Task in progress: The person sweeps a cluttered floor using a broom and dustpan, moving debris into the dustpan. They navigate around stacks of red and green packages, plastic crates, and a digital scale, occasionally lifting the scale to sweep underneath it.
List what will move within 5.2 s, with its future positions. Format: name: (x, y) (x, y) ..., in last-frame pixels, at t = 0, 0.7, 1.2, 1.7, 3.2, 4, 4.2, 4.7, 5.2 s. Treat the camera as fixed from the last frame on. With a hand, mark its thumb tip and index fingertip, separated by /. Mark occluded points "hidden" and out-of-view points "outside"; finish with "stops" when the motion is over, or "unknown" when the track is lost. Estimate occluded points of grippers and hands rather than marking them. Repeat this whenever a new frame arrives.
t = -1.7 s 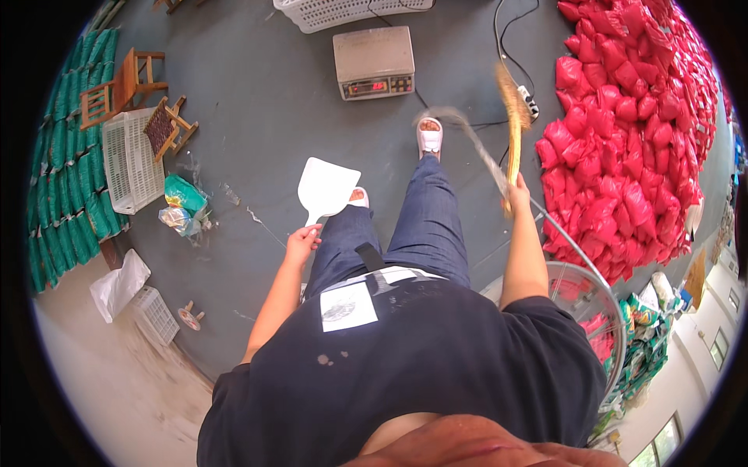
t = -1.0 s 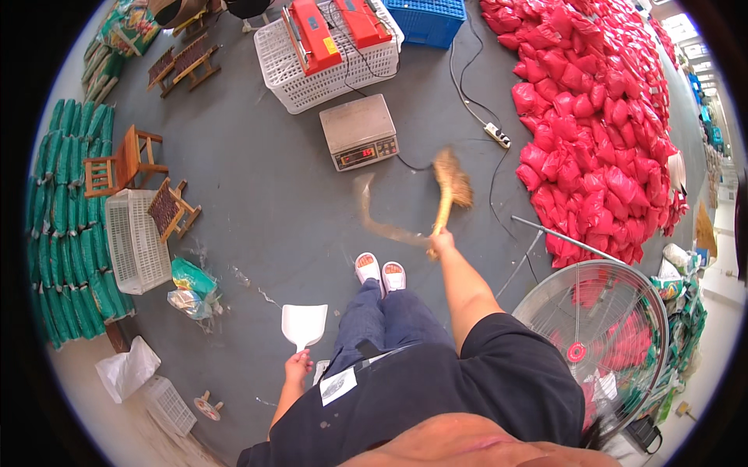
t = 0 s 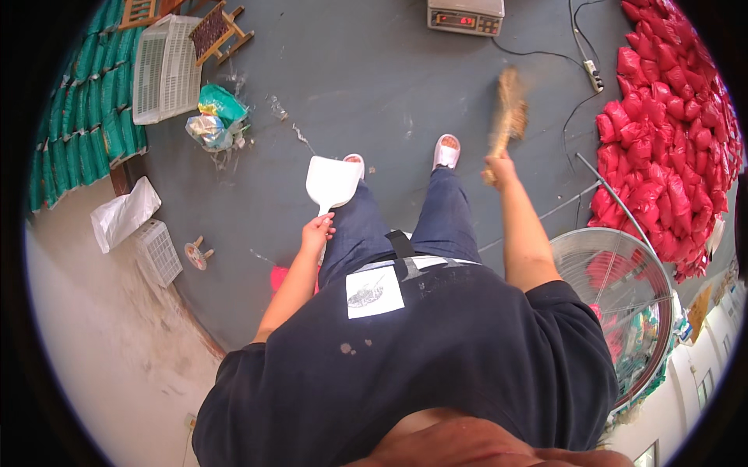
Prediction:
straw broom: (505, 126) (417, 178) (382, 198) (414, 237) (262, 194) (531, 183) (490, 131) (463, 67) (333, 18)
white plastic dustpan: (331, 184) (243, 223) (284, 227) (267, 234) (216, 239) (274, 168) (321, 129) (259, 126) (215, 138)
left hand: (328, 219)/(332, 215) (246, 245)/(250, 242) (273, 259)/(278, 255) (258, 260)/(262, 257) (211, 262)/(215, 258) (262, 198)/(266, 197) (289, 179)/(296, 175) (250, 165)/(257, 162) (216, 168)/(221, 165)
right hand: (487, 155)/(492, 151) (401, 243)/(420, 228) (352, 239)/(366, 229) (386, 285)/(407, 273) (266, 216)/(266, 218) (507, 197)/(510, 194) (458, 176)/(476, 165) (437, 107)/(452, 98) (330, 74)/(351, 55)

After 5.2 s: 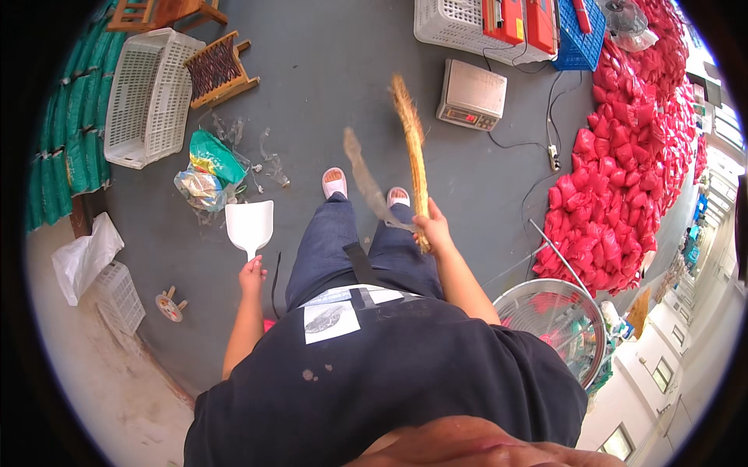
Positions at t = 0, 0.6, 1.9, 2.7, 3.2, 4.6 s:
straw broom: (415, 152) (434, 98) (404, 52) (438, 60) (432, 70) (480, 105)
white plastic dustpan: (250, 226) (292, 204) (423, 87) (447, 55) (438, 61) (483, 128)
digital scale: (472, 95) (472, 95) (472, 95) (472, 95) (465, 106) (438, 168)
left hand: (258, 262)/(261, 258) (296, 244)/(299, 240) (415, 89)/(414, 93) (450, 66)/(450, 69) (441, 75)/(439, 75) (488, 166)/(483, 169)
right hand: (416, 218)/(427, 196) (442, 148)/(442, 136) (464, 107)/(455, 101) (509, 111)/(507, 116) (499, 107)/(491, 109) (488, 182)/(493, 169)

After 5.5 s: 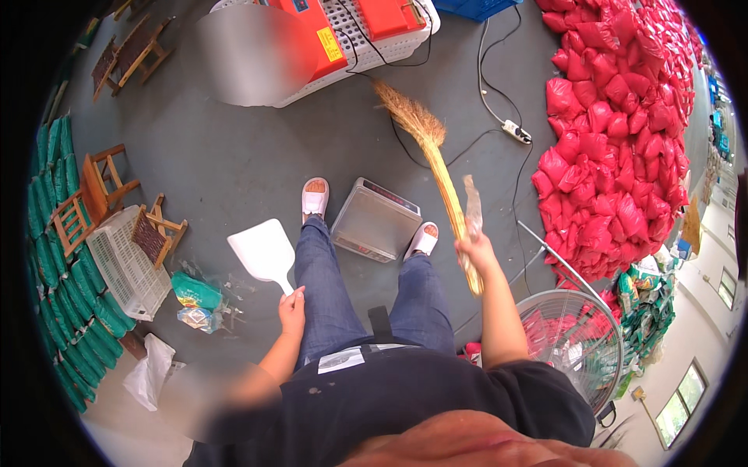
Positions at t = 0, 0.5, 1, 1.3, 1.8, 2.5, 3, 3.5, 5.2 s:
straw broom: (435, 163) (478, 143) (484, 124) (361, 162) (455, 179) (334, 265) (333, 171) (356, 200) (396, 171)
white plastic dustpan: (264, 252) (309, 240) (311, 238) (291, 228) (280, 233) (242, 306) (213, 311) (199, 281) (200, 277)
left hand: (301, 295)/(303, 290) (320, 288)/(320, 284) (323, 286)/(325, 284) (299, 278)/(302, 274) (284, 283)/(286, 279) (258, 333)/(260, 327) (223, 338)/(226, 333) (208, 317)/(211, 313) (209, 314)/(214, 310)
right hand: (459, 243)/(462, 234) (477, 198)/(484, 185) (473, 170)/(477, 160) (387, 230)/(391, 210) (440, 206)/(442, 208) (355, 308)/(359, 299) (335, 205)/(342, 200) (358, 232)/(360, 234) (385, 218)/(388, 217)

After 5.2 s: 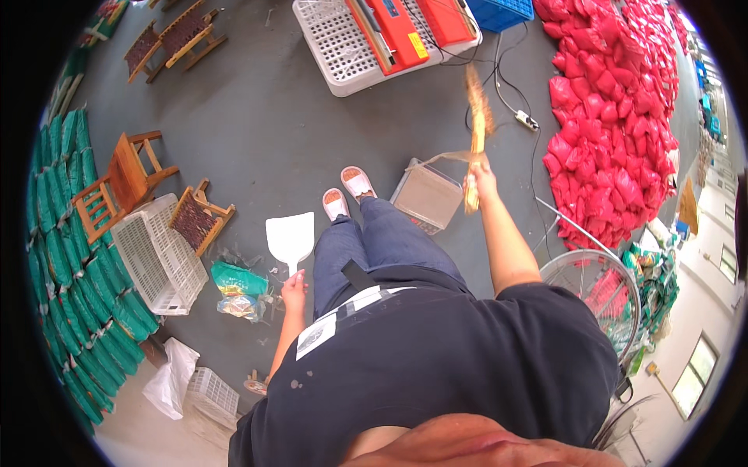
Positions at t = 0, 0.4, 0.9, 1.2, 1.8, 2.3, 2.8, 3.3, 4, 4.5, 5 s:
straw broom: (478, 134) (377, 146) (406, 154) (376, 188) (352, 239) (299, 223) (263, 153) (255, 38) (255, 41) (222, 25) outside
white plastic dustpan: (290, 239) (291, 256) (292, 269) (299, 302) (313, 358) (291, 332) (286, 302) (270, 261) (230, 227) (190, 200) (149, 100)
left hand: (299, 276)/(303, 272) (302, 283)/(305, 280) (308, 300)/(313, 301) (313, 330)/(316, 325) (330, 374)/(331, 371) (308, 354)/(310, 350) (296, 325)/(300, 322) (283, 299)/(287, 295) (245, 259)/(250, 257) (197, 219)/(202, 218) (145, 119)/(151, 119)
right hand: (473, 167)/(473, 167) (381, 180)/(381, 178) (420, 189)/(422, 186) (382, 221)/(386, 213) (361, 263)/(366, 261) (333, 250)/(336, 242) (297, 172)/(296, 163) (270, 70)/(275, 54) (285, 76)/(287, 54) (248, 33)/(254, 31) outside

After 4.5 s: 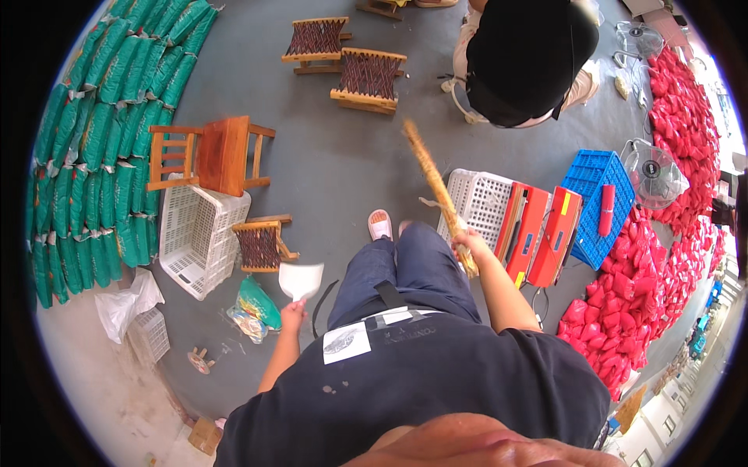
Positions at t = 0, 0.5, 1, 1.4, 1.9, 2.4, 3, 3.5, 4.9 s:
straw broom: (436, 187) (432, 72) (434, 46) (440, 63) (380, 119) (328, 173) (289, 72) (245, 30) (193, 76)
white plastic dustpan: (300, 281) (323, 175) (322, 155) (333, 167) (323, 212) (349, 300) (305, 244) (204, 184) hidden
wooden chair with slatted back: (214, 156) (214, 156) (214, 156) (214, 156) (214, 156) (214, 156) (214, 156) (214, 156) (230, 160)
woven folding stool: (368, 79) (368, 79) (373, 59) (383, 44) (383, 44) (383, 44) (383, 44) (383, 44) hidden
left hand: (302, 305)/(305, 305) (316, 209)/(320, 210) (319, 185)/(324, 186) (337, 200)/(340, 199) (338, 252)/(342, 250) (362, 316)/(366, 313) (310, 283)/(310, 276) (192, 202)/(201, 196) (199, 162)/(205, 165)
right hand: (453, 237)/(455, 231) (441, 76)/(440, 81) (455, 44)/(450, 50) (451, 92)/(452, 93) (433, 136)/(429, 131) (364, 187)/(359, 175) (304, 85)/(310, 87) (264, 32)/(269, 33) (209, 62)/(212, 61)

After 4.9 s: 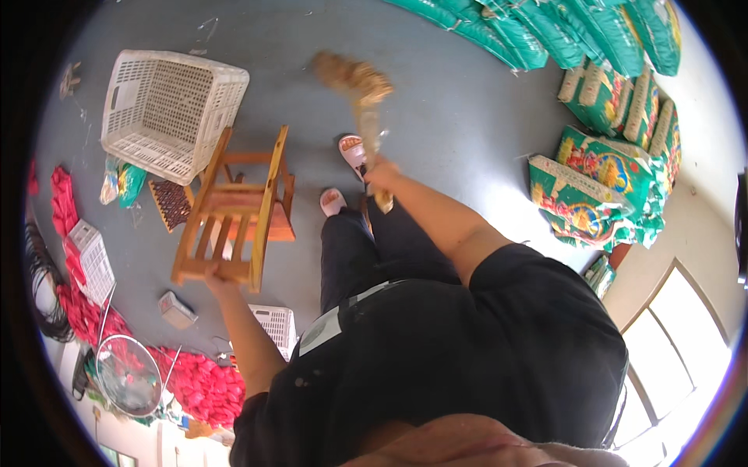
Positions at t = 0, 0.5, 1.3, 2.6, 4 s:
straw broom: (368, 117) (393, 138) (309, 232) (546, 159) (481, 196)
white plastic dustpan: hidden hidden hidden (408, 113) (279, 260)
wooden chair with slatted back: (237, 210) (266, 293) (296, 290) hidden (288, 294)
left hand: (216, 265)/(217, 257) (265, 337)/(264, 331) (311, 312)/(303, 310) (402, 172)/(392, 174) (280, 291)/(282, 291)
right hand: (369, 176)/(378, 160) (400, 180)/(406, 175) (351, 271)/(353, 258) (537, 212)/(538, 208) (464, 225)/(465, 226)

